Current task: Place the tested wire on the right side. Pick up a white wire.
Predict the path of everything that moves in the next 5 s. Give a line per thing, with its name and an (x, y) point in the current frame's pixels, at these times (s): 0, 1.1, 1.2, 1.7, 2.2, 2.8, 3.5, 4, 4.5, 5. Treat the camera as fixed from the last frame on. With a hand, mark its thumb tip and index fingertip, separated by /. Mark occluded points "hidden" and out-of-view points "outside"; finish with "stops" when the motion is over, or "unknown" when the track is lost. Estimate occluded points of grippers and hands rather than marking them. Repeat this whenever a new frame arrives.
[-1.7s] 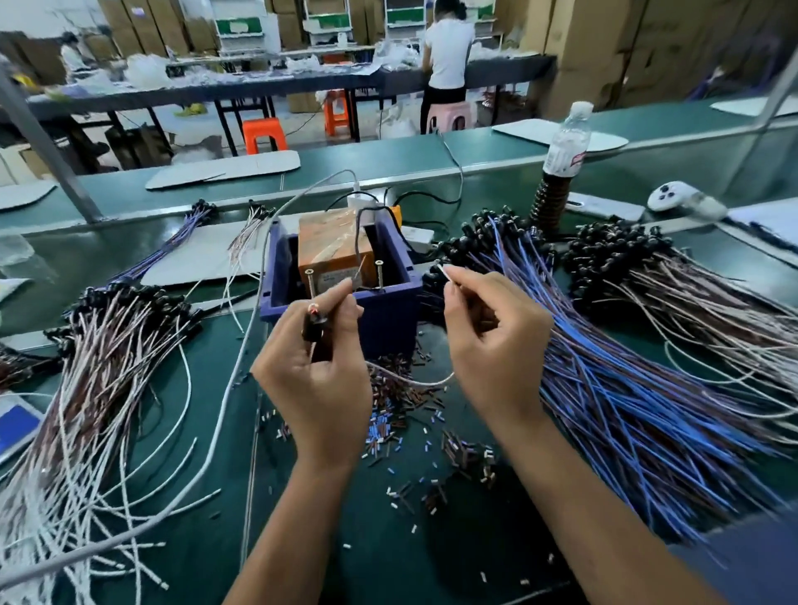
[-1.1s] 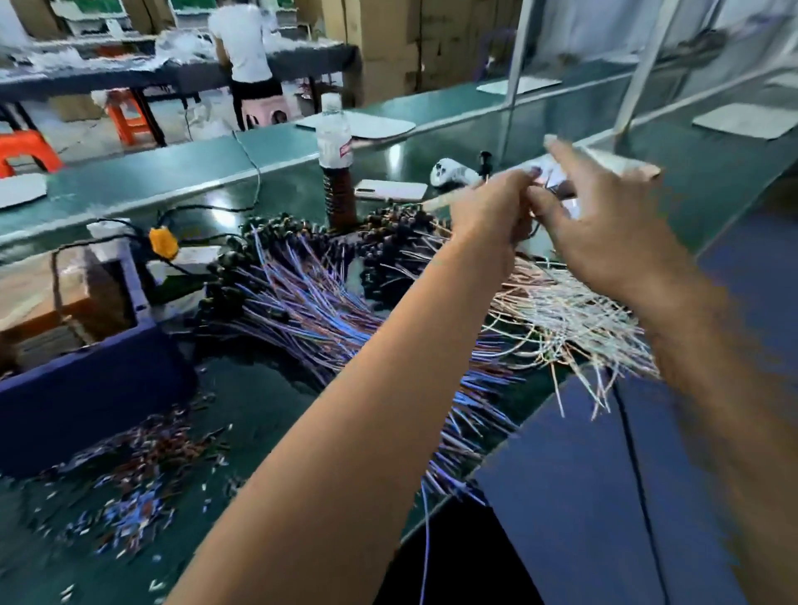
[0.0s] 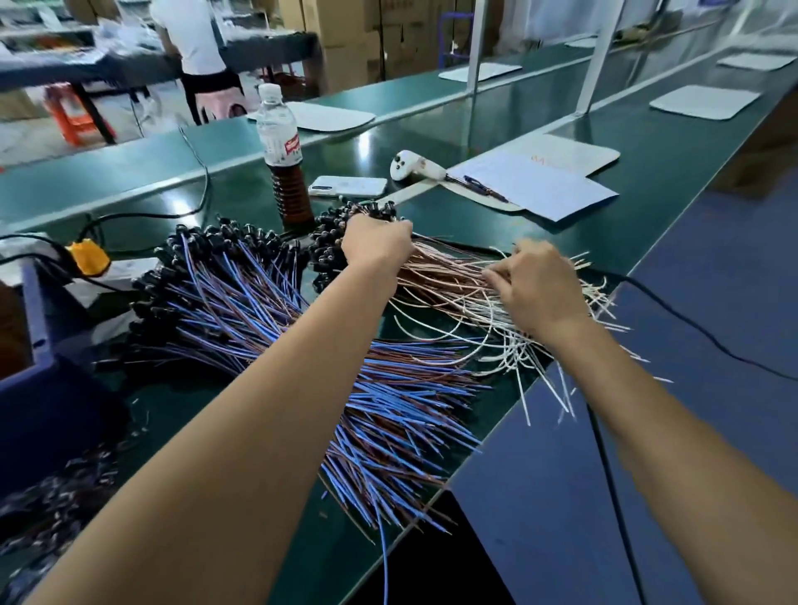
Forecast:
left hand: (403, 233)/(403, 244) outside outside outside outside outside outside unknown
right hand: (482, 266)/(486, 269) outside outside outside outside outside outside unknown

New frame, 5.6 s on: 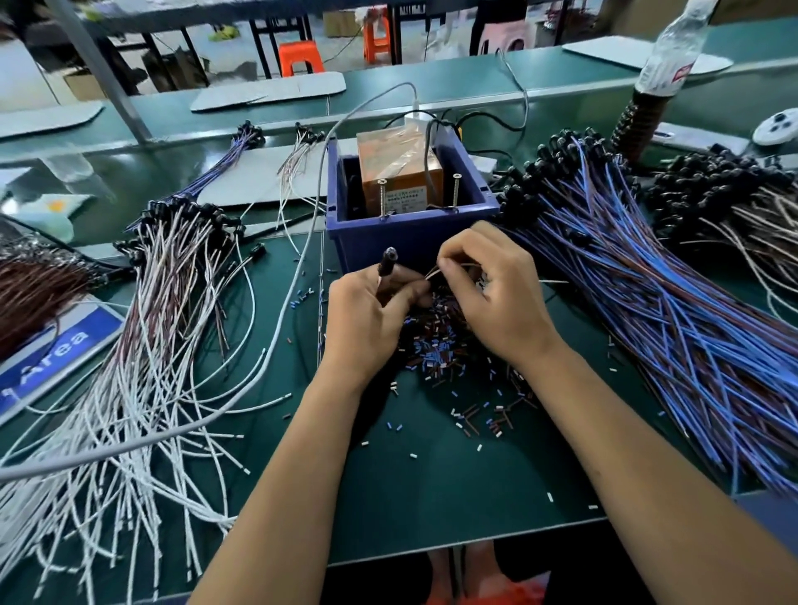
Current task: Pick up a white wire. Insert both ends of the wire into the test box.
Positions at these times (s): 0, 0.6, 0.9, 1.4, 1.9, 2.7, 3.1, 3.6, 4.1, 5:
white and brown wire with black indicator lamp: (433, 272) (426, 264) (419, 316) (419, 398) (395, 440) (438, 391) (424, 356) (430, 356) (428, 353) (436, 351)
left hand: (418, 286)/(425, 289) (417, 281)/(421, 283) (408, 265)/(415, 269) (423, 266)/(440, 275) (425, 276)/(444, 293) (428, 259)/(433, 260) (354, 240)/(360, 236) (346, 246)/(353, 224) (356, 237)/(361, 220) (367, 219)/(375, 222)
right hand: (448, 256)/(445, 266) (506, 220)/(465, 262) (569, 200)/(539, 234) (423, 287)/(429, 340) (464, 243)/(451, 262) (473, 235)/(467, 241) (501, 217)/(490, 201) (488, 221)/(478, 198) (487, 223)/(476, 200) (496, 221)/(487, 197)

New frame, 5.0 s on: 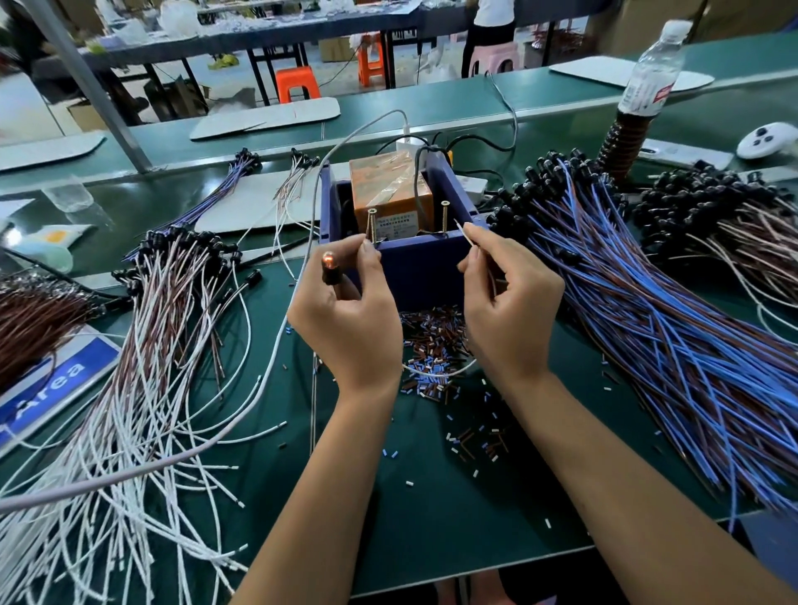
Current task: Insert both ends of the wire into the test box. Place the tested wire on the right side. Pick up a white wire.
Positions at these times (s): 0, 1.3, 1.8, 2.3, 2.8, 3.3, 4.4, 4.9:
white and brown wire with black indicator lamp: (430, 375) outside outside hidden hidden hidden hidden hidden
white and brown wire with black indicator lamp: hidden hidden hidden hidden hidden hidden (243, 324) (231, 293)
left hand: (359, 248)/(366, 250) outside outside/(789, 222) (782, 215)/outside (415, 302)/(409, 329) (194, 313)/(209, 317) (238, 271)/(252, 291) (194, 124)/(224, 140)
right hand: (485, 245)/(476, 222) outside outside (782, 264)/outside (421, 329)/(432, 323) (232, 338)/(221, 337) (235, 289)/(241, 293) (230, 222)/(213, 252)

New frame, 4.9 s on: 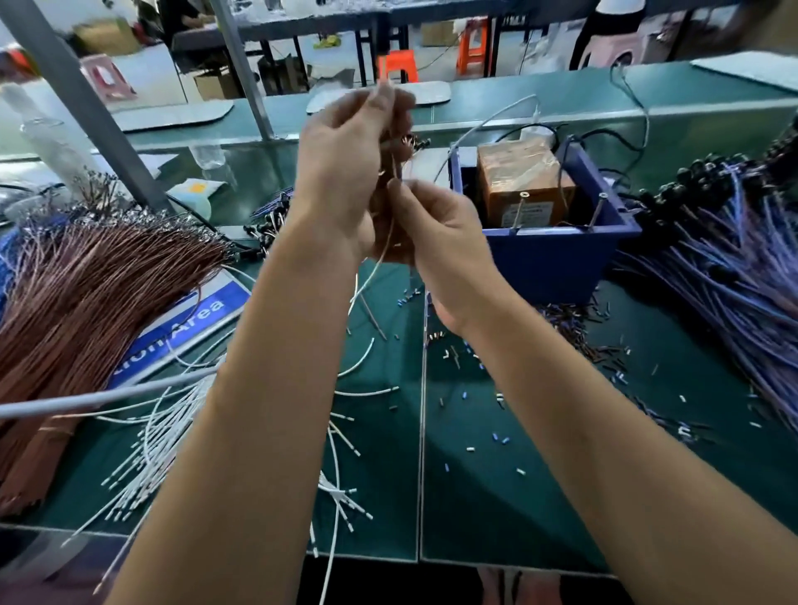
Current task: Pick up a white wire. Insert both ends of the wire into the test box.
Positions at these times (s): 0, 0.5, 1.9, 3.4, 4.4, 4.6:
white and brown wire with black indicator lamp: (380, 256) (514, 217) (548, 306) (521, 420) (464, 420) (462, 418)
left hand: (386, 91)/(411, 109) (421, 140)/(446, 171) (528, 307)/(528, 317) (543, 282)/(551, 293) (553, 301)/(561, 315) (552, 302)/(558, 318)
right hand: (391, 189)/(370, 215) (558, 209)/(561, 214) (570, 297)/(565, 295) (551, 313)/(548, 339) (598, 280)/(579, 281) (599, 280)/(585, 284)

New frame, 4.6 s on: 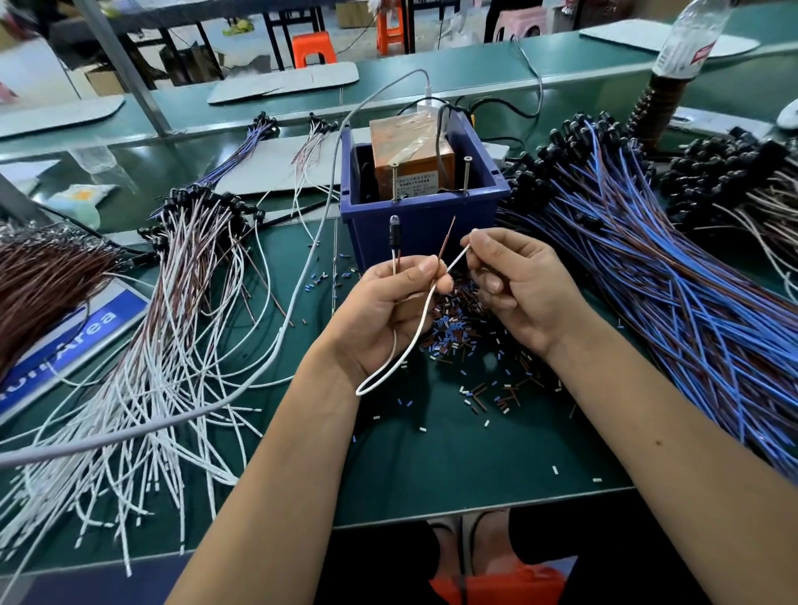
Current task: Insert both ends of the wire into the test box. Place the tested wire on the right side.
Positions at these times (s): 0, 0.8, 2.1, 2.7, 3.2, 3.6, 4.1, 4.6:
white and brown wire with black indicator lamp: (364, 390) (397, 399) (420, 351) (425, 356) (427, 355) (535, 364) outside outside
left hand: (434, 266)/(442, 280) (432, 251)/(446, 262) (365, 223)/(366, 209) (379, 226)/(384, 206) (374, 228)/(382, 208) (479, 200)/(488, 182) outside outside
right hand: (475, 240)/(464, 245) (454, 252)/(438, 247) (495, 197)/(485, 181) (494, 198)/(485, 180) (495, 198)/(487, 182) (602, 172)/(594, 153) outside outside

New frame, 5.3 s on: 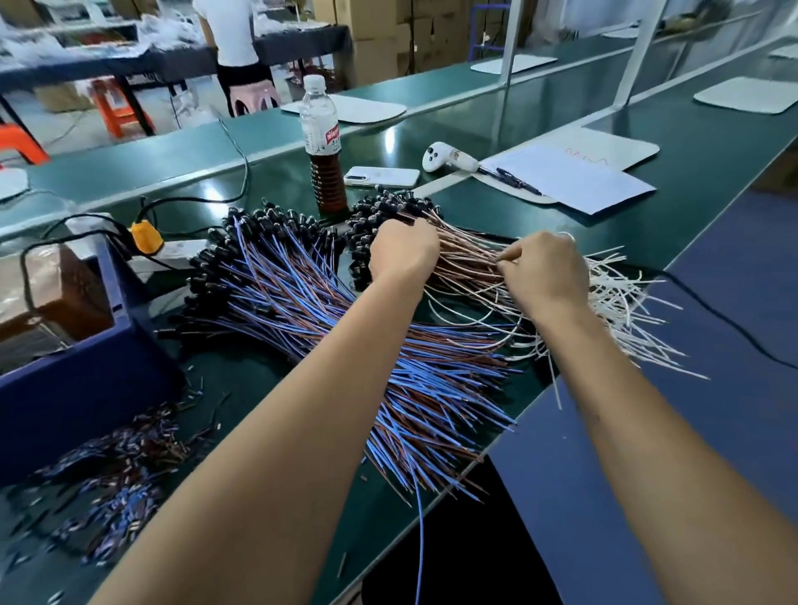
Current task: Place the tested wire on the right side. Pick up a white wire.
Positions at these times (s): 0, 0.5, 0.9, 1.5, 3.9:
left hand: (416, 224)/(418, 244) (232, 244)/(259, 294) outside outside outside
right hand: (507, 259)/(500, 258) (270, 333)/(309, 340) outside outside outside

